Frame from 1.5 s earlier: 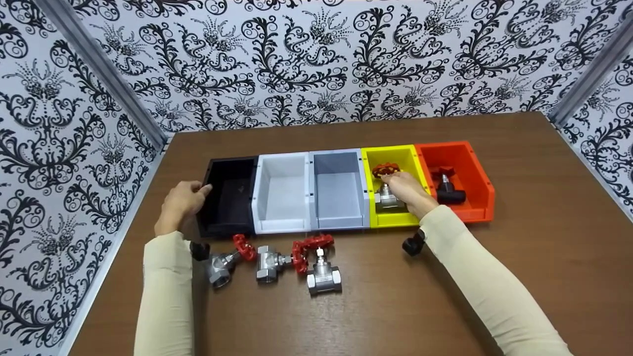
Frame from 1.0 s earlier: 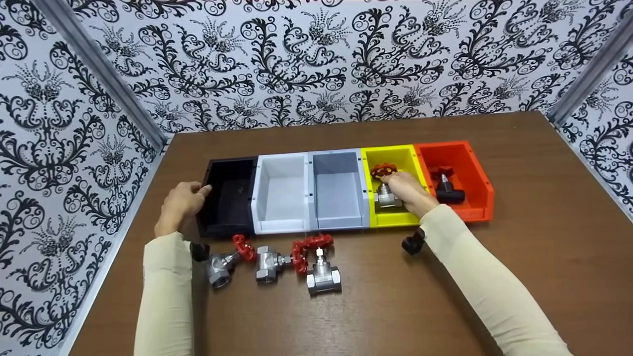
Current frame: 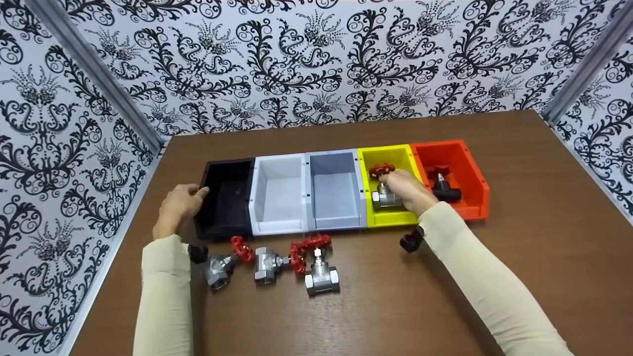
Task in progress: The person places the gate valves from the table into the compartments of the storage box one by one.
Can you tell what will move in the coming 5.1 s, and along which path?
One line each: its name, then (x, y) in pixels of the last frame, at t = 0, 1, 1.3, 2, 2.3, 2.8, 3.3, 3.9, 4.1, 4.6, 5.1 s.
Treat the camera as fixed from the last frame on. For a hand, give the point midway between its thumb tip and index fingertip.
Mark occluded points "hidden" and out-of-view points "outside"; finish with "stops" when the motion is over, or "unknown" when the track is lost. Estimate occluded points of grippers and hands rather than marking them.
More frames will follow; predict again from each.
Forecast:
right hand: (381, 183) (382, 180) (384, 179) (387, 177) (382, 181) (385, 186) (373, 205) (354, 228) (348, 237) (335, 251) (330, 256)

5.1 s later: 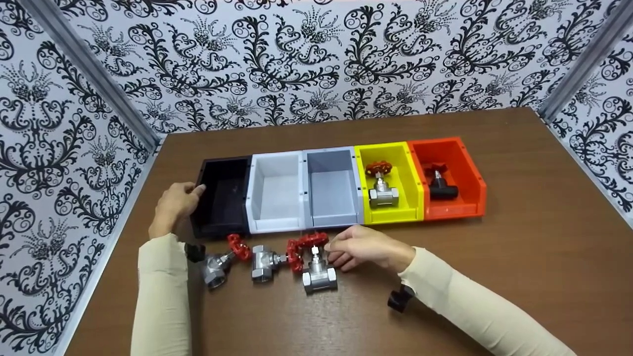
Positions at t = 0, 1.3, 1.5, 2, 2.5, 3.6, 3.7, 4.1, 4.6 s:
steel gate valve with red handwheel: (318, 264) (317, 263) (317, 263) (319, 264) (322, 260) (326, 259) (328, 259) (333, 257) (335, 246)
right hand: (327, 253) (317, 262) (316, 262) (315, 264) (318, 259) (319, 256) (321, 254) (327, 253) (330, 243)

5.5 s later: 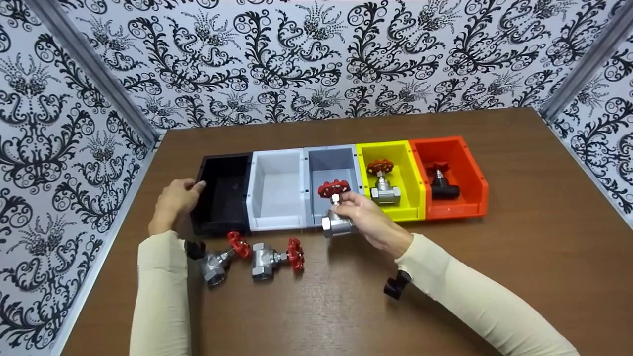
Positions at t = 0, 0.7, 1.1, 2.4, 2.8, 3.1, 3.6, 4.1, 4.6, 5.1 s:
steel gate valve with red handwheel: (337, 210) (336, 195) (334, 192) (328, 184) stops
right hand: (334, 208) (333, 193) (332, 188) (327, 179) stops

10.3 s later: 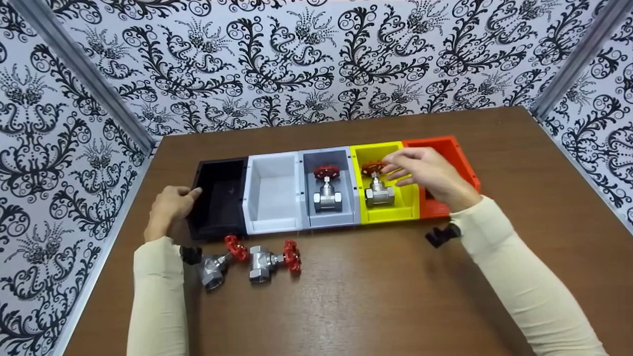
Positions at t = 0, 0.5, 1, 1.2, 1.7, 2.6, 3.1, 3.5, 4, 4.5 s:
right hand: (385, 163) (432, 150) (468, 148) (470, 153) (464, 166) (461, 172) stops

